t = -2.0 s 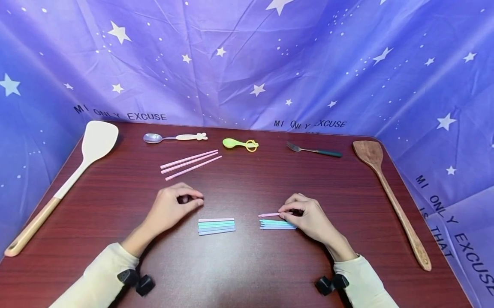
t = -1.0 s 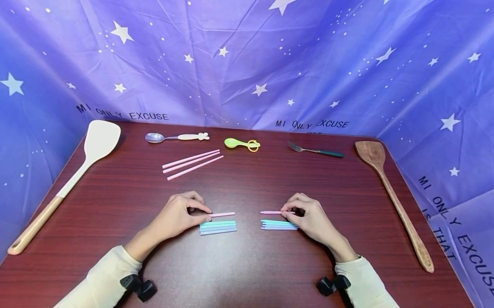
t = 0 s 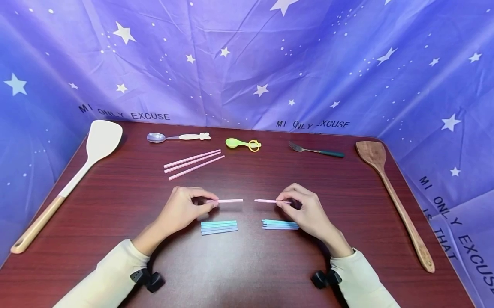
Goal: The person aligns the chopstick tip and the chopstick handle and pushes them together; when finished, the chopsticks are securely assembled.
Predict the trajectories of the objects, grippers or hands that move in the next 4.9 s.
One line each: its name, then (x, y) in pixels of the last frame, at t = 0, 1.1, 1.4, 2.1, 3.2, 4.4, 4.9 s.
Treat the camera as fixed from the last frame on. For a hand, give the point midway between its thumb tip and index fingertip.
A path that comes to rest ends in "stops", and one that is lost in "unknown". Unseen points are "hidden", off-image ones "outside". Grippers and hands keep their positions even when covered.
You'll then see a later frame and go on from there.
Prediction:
pink chopstick handle: (225, 201) (229, 204) (229, 204) (229, 205) (227, 203) (196, 185) (187, 177)
pink chopstick tip: (273, 201) (266, 204) (266, 204) (264, 205) (262, 202) (230, 177) (214, 166)
left hand: (220, 204) (224, 207) (224, 206) (226, 207) (224, 204) (193, 188) (181, 181)
right hand: (281, 205) (274, 207) (273, 207) (272, 208) (276, 204) (284, 210) (282, 224)

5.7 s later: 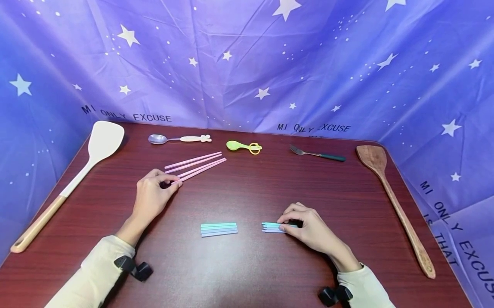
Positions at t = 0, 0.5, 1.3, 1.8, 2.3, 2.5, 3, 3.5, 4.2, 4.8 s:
teal chopstick handle: (218, 224) (218, 224) (218, 224) (220, 224) (219, 222) (216, 218) (224, 203) (228, 203) (230, 206) (230, 208)
teal chopstick tip: (278, 223) (278, 223) (278, 223) (279, 224) (280, 224) (280, 222) (279, 205) (270, 202) (266, 205) (264, 208)
left hand: (181, 182) (181, 181) (221, 227) (221, 229) (221, 224) (219, 220) (227, 205) (231, 205) (234, 207) (234, 208)
right hand: (282, 228) (282, 228) (282, 228) (282, 228) (283, 226) (283, 225) (282, 208) (272, 205) (268, 208) (266, 211)

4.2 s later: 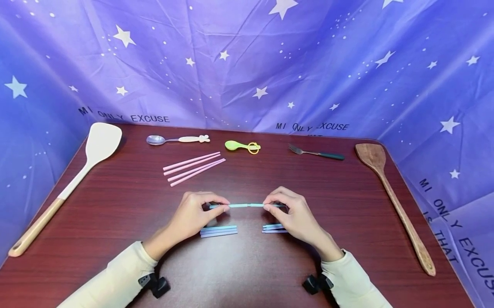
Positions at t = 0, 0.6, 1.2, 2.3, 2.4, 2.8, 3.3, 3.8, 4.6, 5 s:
teal chopstick handle: (228, 206) (229, 208) (228, 202) (228, 202) (227, 202) (218, 199) (187, 186) stops
teal chopstick tip: (265, 205) (263, 208) (264, 203) (262, 201) (262, 201) (255, 197) (217, 175) (215, 172) stops
left hand: (232, 207) (233, 209) (228, 205) (228, 205) (227, 205) (216, 202) (185, 188) (186, 188) (187, 188) (194, 191)
right hand: (267, 208) (265, 211) (269, 206) (271, 204) (270, 204) (277, 201) (284, 220) (282, 228) stops

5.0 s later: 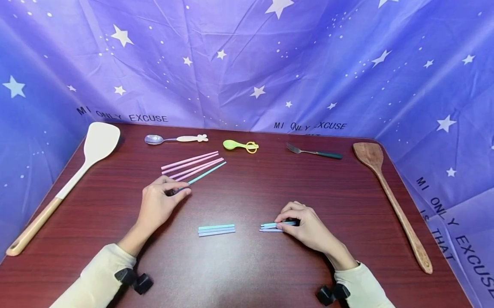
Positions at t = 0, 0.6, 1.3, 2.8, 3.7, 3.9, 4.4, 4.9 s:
teal chopstick handle: (216, 227) (216, 227) (216, 226) (223, 200) stops
teal chopstick tip: (276, 224) (278, 224) (278, 224) (268, 198) (262, 202) stops
left hand: (192, 190) (224, 230) (224, 230) (230, 201) (232, 204) stops
right hand: (279, 227) (280, 227) (280, 227) (269, 200) (264, 204) stops

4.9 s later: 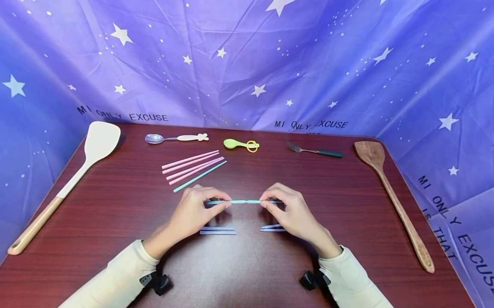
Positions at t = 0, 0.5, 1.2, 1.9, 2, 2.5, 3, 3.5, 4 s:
teal chopstick handle: (226, 202) (228, 202) (230, 195) (229, 196) (229, 196) (214, 199) (190, 191) (188, 188) (191, 185)
teal chopstick tip: (263, 202) (263, 202) (267, 193) (264, 195) (264, 195) (251, 196) (221, 181) (217, 175) (219, 173)
left hand: (234, 204) (234, 203) (228, 197) (228, 199) (229, 199) (212, 202) (188, 194) (186, 192) (188, 189)
right hand: (264, 205) (263, 205) (271, 195) (270, 198) (269, 198) (272, 197) (280, 213) (281, 227) (280, 227)

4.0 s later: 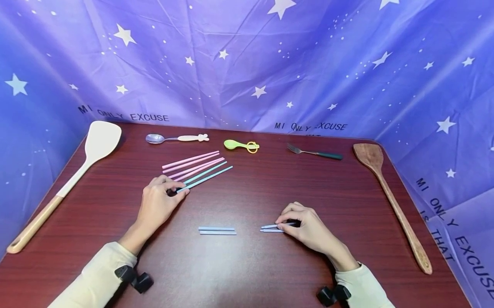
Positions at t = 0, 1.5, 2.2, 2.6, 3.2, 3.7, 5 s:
blue chopstick handle: (217, 228) (217, 223) (215, 222) (217, 214) (226, 205) (228, 207) (229, 210)
blue chopstick tip: (276, 226) (279, 222) (279, 220) (280, 213) (272, 205) (268, 205) (264, 209)
left hand: (188, 189) (218, 223) (216, 224) (218, 216) (226, 207) (228, 209) (230, 212)
right hand: (280, 227) (281, 224) (281, 223) (282, 216) (275, 207) (271, 208) (267, 212)

